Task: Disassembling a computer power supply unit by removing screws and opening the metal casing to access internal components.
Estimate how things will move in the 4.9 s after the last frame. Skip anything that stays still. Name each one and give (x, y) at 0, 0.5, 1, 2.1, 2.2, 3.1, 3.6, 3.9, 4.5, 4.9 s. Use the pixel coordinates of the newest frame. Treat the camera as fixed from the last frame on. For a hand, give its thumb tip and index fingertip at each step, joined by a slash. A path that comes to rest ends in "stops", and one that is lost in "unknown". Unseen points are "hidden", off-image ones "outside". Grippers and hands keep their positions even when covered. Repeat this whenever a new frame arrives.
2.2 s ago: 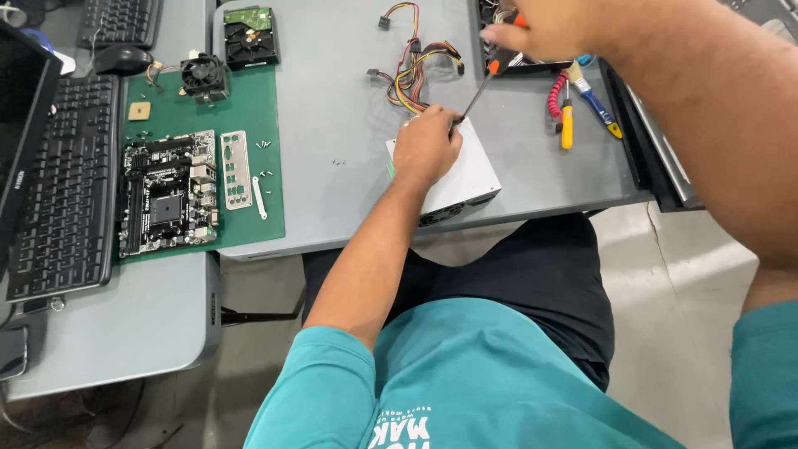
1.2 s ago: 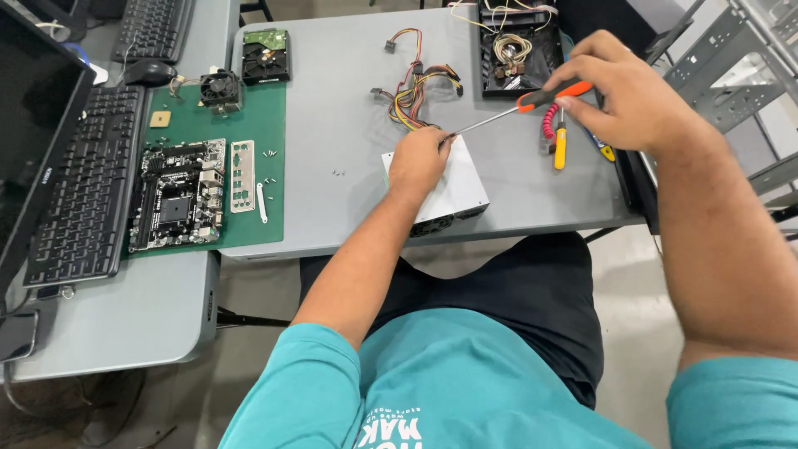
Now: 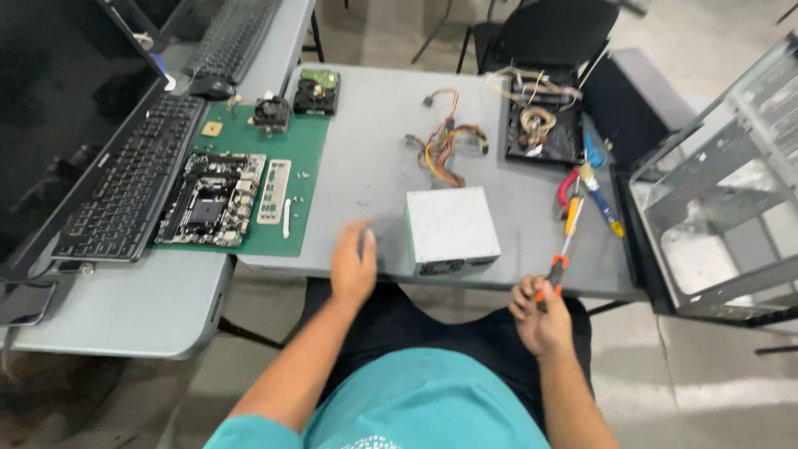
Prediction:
orange and black screwdriver: (561, 259) (533, 202) (611, 185) (609, 279) (604, 279) (533, 270) (533, 266) (531, 266) (531, 267) (538, 283)
metal power supply cover with green label: (451, 224) (464, 187) (484, 236) (388, 108) (395, 112) stops
power supply unit with cables: (451, 257) (451, 257) (451, 257) (451, 257) (451, 257) (452, 225) (453, 221) (450, 220) (450, 222) (456, 221)
left hand: (370, 233)/(369, 220) (432, 209)/(405, 186) (416, 216)/(421, 157) (358, 102)/(362, 114) (364, 86)/(381, 90) (427, 234)/(432, 211) (420, 227)/(435, 218) (419, 226)/(433, 217) (420, 231)/(433, 222) (430, 227)/(445, 223)
right hand: (547, 281)/(537, 287) (524, 236)/(516, 247) (601, 231)/(575, 242) (600, 301)/(585, 310) (595, 302)/(580, 311) (534, 289)/(521, 284) (532, 287)/(521, 282) (531, 287)/(521, 283) (531, 286)/(522, 283) (534, 307)/(526, 301)

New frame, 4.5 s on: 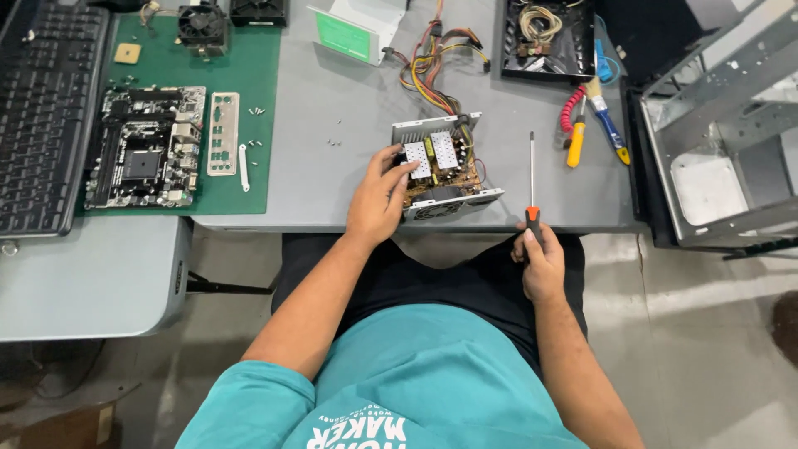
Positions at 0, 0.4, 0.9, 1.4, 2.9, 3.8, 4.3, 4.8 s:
orange and black screwdriver: (532, 212) (540, 231) (536, 270) (545, 261) (547, 158) (562, 177) (541, 150) (547, 223)
power supply unit with cables: (440, 166) (458, 172) (456, 163) (467, 165) (451, 157) (445, 162) stops
red coiled cord: (569, 111) (569, 111) (569, 111) (569, 111) (569, 111) (560, 149) (455, 210) (425, 214)
left hand: (404, 177)/(419, 164) (416, 174)/(433, 167) (503, 197)/(498, 191) (505, 190)/(505, 176) (501, 201)/(490, 193) (517, 202)/(550, 166) (464, 209)/(486, 195) (432, 224)/(426, 211)
right hand: (528, 229)/(519, 225) (532, 253)/(523, 245) (528, 293)/(528, 280) (533, 280)/(529, 271) (523, 183)/(545, 171) (572, 179)/(570, 187) (527, 161)/(551, 150) (539, 225)/(516, 220)

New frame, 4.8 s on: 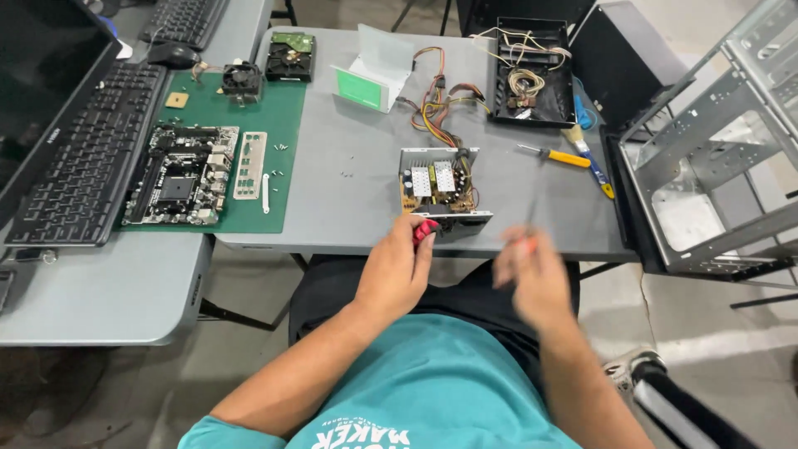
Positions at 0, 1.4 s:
red coiled cord: (424, 229) (465, 295)
left hand: (430, 236)/(425, 228) (476, 241)/(464, 237)
right hand: (525, 243)/(506, 241) (494, 249)/(499, 239)

